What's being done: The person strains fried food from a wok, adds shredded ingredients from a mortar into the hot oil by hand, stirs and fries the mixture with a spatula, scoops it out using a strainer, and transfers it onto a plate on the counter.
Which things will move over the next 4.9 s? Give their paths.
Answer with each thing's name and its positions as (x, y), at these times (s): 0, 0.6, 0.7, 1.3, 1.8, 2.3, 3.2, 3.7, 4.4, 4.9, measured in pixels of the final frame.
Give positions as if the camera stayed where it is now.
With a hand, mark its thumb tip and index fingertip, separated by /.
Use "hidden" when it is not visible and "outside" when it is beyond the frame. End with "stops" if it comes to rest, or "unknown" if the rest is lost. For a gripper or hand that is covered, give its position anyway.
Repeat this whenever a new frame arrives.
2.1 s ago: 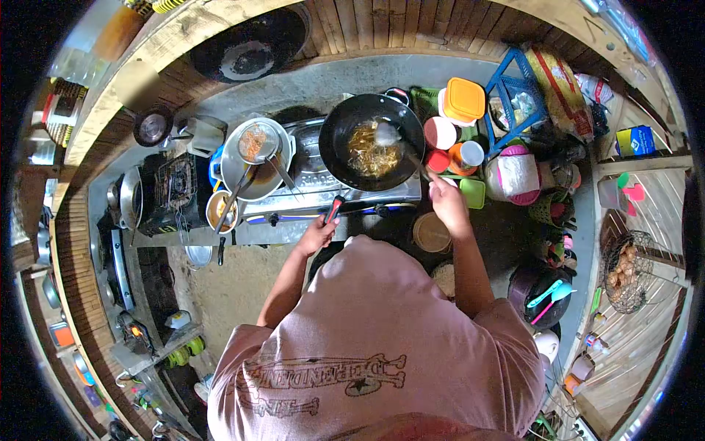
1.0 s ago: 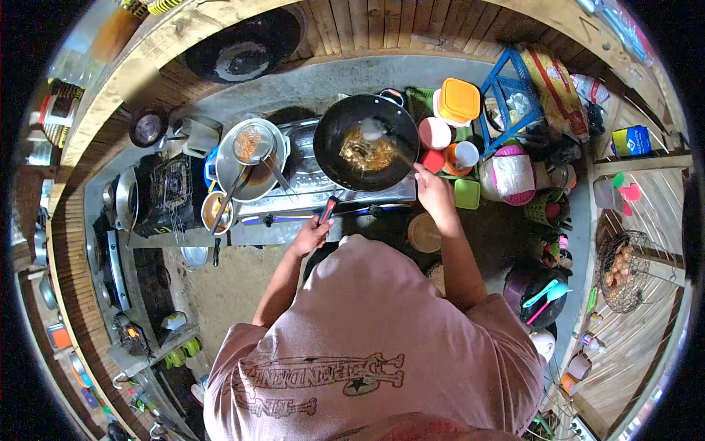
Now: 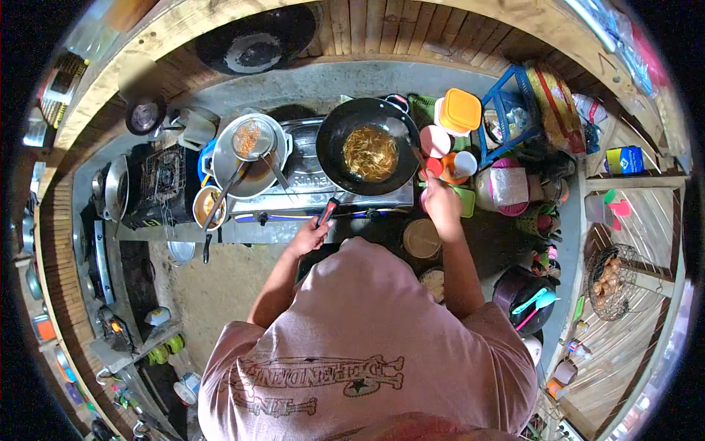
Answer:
metal spatula with dark handle: (411, 147) (372, 155) (366, 163) (374, 180) (369, 175) (366, 174) (377, 177) (377, 180) (388, 181) (387, 187)
right hand: (427, 183)/(427, 172) (395, 180)/(391, 165) (396, 191)/(389, 175) (400, 222)/(395, 208) (386, 217)/(386, 204) (386, 217)/(384, 201) (388, 216)/(388, 200) (392, 222)/(393, 205) (400, 222)/(401, 206) (399, 224)/(400, 206)

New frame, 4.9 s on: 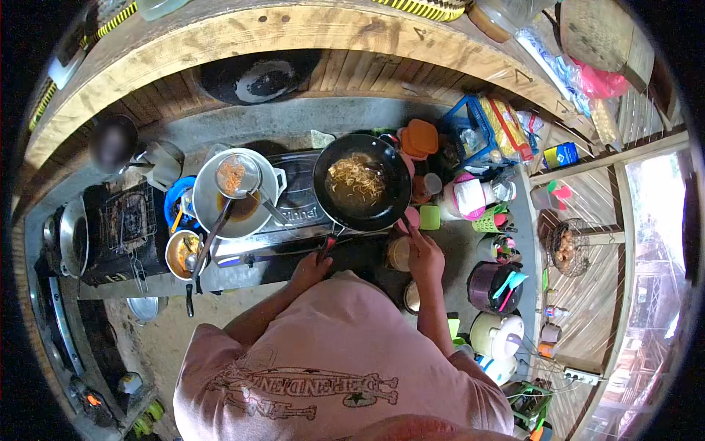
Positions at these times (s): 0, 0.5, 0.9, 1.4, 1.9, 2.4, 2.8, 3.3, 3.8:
metal spatula with dark handle: (399, 209) (404, 209) (407, 208) (409, 209) (409, 208) stops
right hand: (413, 239)/(412, 224) (417, 241)/(417, 226) (420, 241)/(421, 226) (423, 243)/(424, 227) (424, 243)/(425, 226) (425, 243)/(426, 227) (425, 243)/(424, 229) (426, 245)/(427, 230) (427, 239)/(426, 226)

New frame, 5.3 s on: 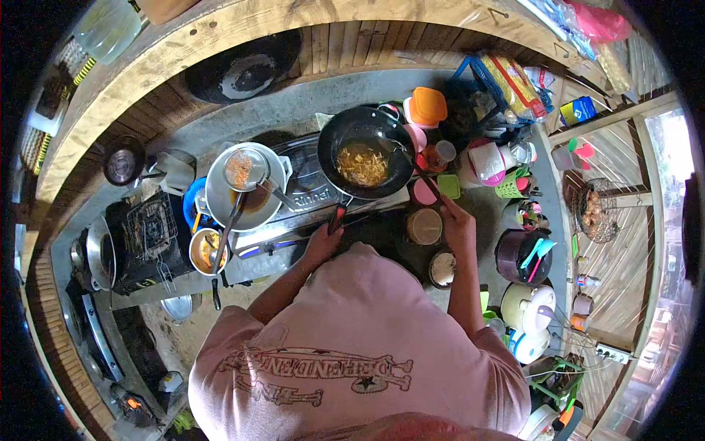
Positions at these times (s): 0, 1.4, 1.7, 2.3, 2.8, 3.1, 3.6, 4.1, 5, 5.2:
metal spatula with dark handle: (416, 170) (423, 174) (423, 174) (422, 175) (421, 174) (417, 176) (394, 155) (402, 157) (383, 174) (384, 194)
left hand: (341, 229)/(333, 229) (341, 236)/(333, 234) (342, 232)/(334, 230) (341, 235)/(333, 240) (347, 231)/(338, 232) (346, 232)/(337, 235) (351, 232)/(340, 234) (354, 237)/(339, 242) (342, 251)/(333, 254) (305, 251)/(301, 253)
right hand: (445, 207)/(444, 194) (445, 208)/(445, 195) (444, 207)/(444, 194) (445, 210)/(444, 197) (445, 210)/(444, 199) (441, 211)/(440, 199) (419, 179)/(420, 172) (426, 181)/(423, 168) (411, 197)/(407, 186) (354, 212)/(348, 202)

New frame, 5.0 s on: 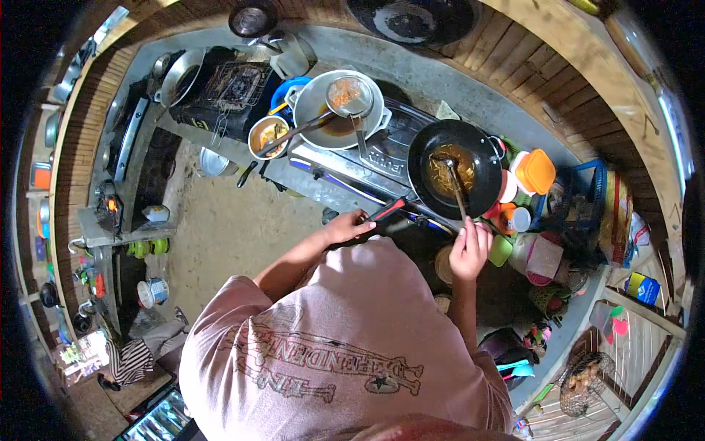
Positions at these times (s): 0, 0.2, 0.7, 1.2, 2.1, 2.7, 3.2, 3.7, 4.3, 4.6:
metal spatula with dark handle: (457, 190) (461, 208) stops
round mesh strainer: (349, 96) (349, 96) (347, 96) (352, 94) (363, 90) (346, 75) (349, 82) (345, 78) (363, 97) (447, 155)
metal spatula with brown wooden handle: (300, 130) (300, 130) (303, 127) (303, 123) (309, 116) (320, 126) stops
golden fried crumbs: (345, 92) (345, 92) (343, 93) (348, 91) (358, 87) (339, 74) (342, 79) (339, 74) (358, 92) (441, 146)
left hand: (372, 223)/(364, 220) (344, 197)/(340, 196) (273, 139)/(260, 130) (268, 138)/(262, 142) (270, 130)/(264, 133) (280, 145)/(278, 151) (282, 153)/(280, 148) (279, 156)/(278, 149) (277, 147)/(268, 131) (286, 171)/(282, 154)
right hand: (463, 227)/(468, 215) (408, 198)/(410, 186) (362, 152)/(361, 158) unknown

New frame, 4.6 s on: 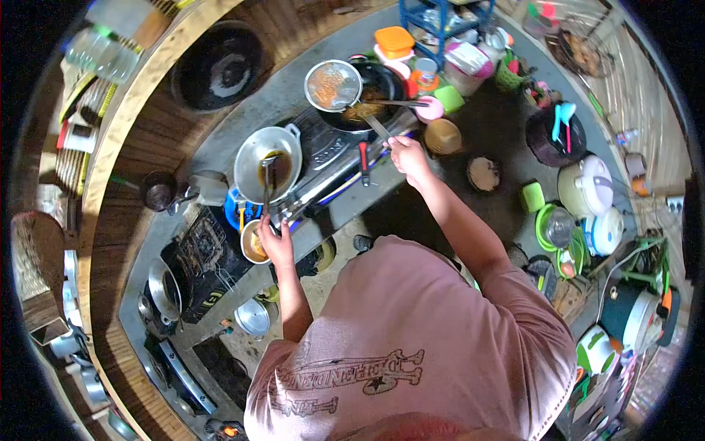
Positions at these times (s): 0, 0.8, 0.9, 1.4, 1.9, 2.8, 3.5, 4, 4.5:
round mesh strainer: (334, 86) (491, 176) (502, 199) (514, 304) (512, 379) (532, 436) (564, 437) (589, 436) (605, 417)
golden fried crumbs: (326, 88) (466, 156) (479, 175) (504, 281) (511, 359) (534, 428) (566, 433) (590, 433) (605, 415)
left hand: (283, 220)/(268, 215) (487, 246)/(487, 246) (490, 264)/(490, 268) (471, 351)/(469, 348) (469, 410)/(467, 405) outside outside (562, 438)/(563, 434) (581, 428)/(582, 425)
right hand: (390, 136)/(384, 144) (498, 251)/(490, 258) (497, 271)/(489, 277) (474, 356)/(467, 359) (470, 410)/(463, 410) outside outside outside (585, 435)/(584, 434)

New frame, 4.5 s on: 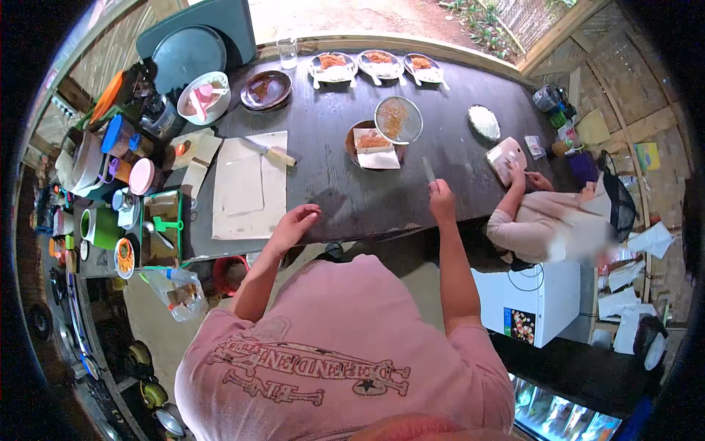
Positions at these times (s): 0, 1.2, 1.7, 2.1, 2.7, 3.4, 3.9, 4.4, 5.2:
round mesh strainer: (398, 120) (383, 122) (381, 121) (382, 122) (379, 120) (379, 121) (378, 122) (377, 122) (389, 113)
golden fried crumbs: (392, 120) (372, 126) (372, 131) (372, 137) stops
left hand: (315, 214)/(319, 207) (347, 155)/(341, 151) (349, 150)/(342, 146) (349, 151)/(342, 147) (347, 151)/(340, 147) (347, 151)/(340, 148) (347, 152)/(340, 148) (347, 151)/(341, 147) (342, 165)/(335, 162)
right hand: (433, 180)/(433, 182) (438, 163)/(437, 157) (436, 165)/(435, 159) (436, 164)/(436, 158) (435, 163)/(434, 156) (435, 162)/(434, 155) (434, 163)/(434, 155) (434, 162)/(433, 156) (428, 168)/(423, 172)

